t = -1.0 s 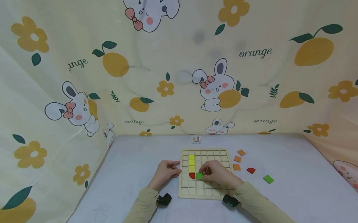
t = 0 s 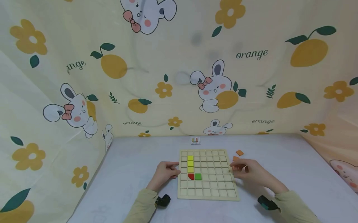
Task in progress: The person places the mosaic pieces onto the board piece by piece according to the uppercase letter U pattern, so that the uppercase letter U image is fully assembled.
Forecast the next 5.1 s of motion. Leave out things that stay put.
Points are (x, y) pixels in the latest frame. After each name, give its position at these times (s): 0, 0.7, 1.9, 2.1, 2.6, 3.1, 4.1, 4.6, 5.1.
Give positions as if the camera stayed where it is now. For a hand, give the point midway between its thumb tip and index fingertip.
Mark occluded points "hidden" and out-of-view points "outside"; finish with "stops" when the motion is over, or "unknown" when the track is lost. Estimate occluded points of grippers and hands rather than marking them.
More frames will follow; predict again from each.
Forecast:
green square tile: (267, 179) (267, 179) (264, 178) (262, 176) (231, 166) (210, 177) (205, 176) stops
right hand: (236, 171) (267, 176) (268, 178) (265, 176) (236, 168) (214, 176) (209, 177) (212, 175) (236, 166)

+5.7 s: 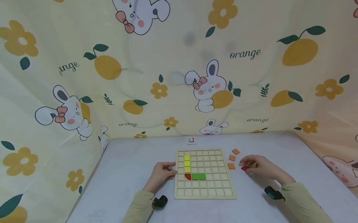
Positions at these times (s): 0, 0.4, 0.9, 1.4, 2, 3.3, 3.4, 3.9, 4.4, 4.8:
red quarter-circle tile: (245, 168) (245, 168) (246, 168) (242, 168) (221, 174) (210, 174) stops
right hand: (246, 167) (246, 168) (248, 169) (243, 168) (223, 172) (211, 174) stops

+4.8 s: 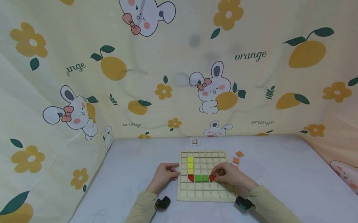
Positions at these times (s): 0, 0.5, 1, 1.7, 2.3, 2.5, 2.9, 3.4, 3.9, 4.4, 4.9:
orange square tile: (235, 168) (235, 168) (235, 168) (235, 169) (232, 164) (226, 163) (215, 168) (212, 171) stops
right hand: (216, 176) (231, 168) (241, 169) (240, 169) (236, 164) (231, 164) (221, 169) (217, 171) (217, 171) (217, 170) (230, 161)

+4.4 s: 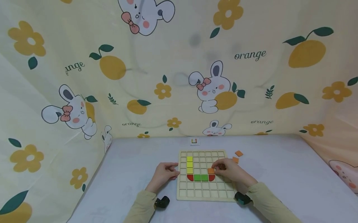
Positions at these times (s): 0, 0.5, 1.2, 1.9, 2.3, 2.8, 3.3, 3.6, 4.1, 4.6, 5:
orange square tile: (235, 160) (235, 160) (235, 160) (235, 160) (234, 160) (223, 161) (214, 165) (212, 165) stops
right hand: (217, 170) (229, 161) (239, 161) (239, 160) (237, 160) (225, 162) (217, 164) (216, 165) stops

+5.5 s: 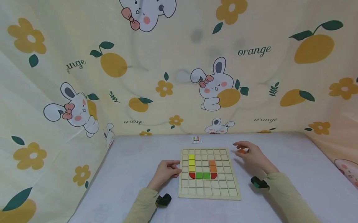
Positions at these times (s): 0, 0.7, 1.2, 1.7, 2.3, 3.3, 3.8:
orange square tile: (241, 151) (241, 151) (242, 151) (225, 149) (213, 158) stops
right hand: (238, 148) (244, 151) (244, 151) (228, 149) (215, 156) stops

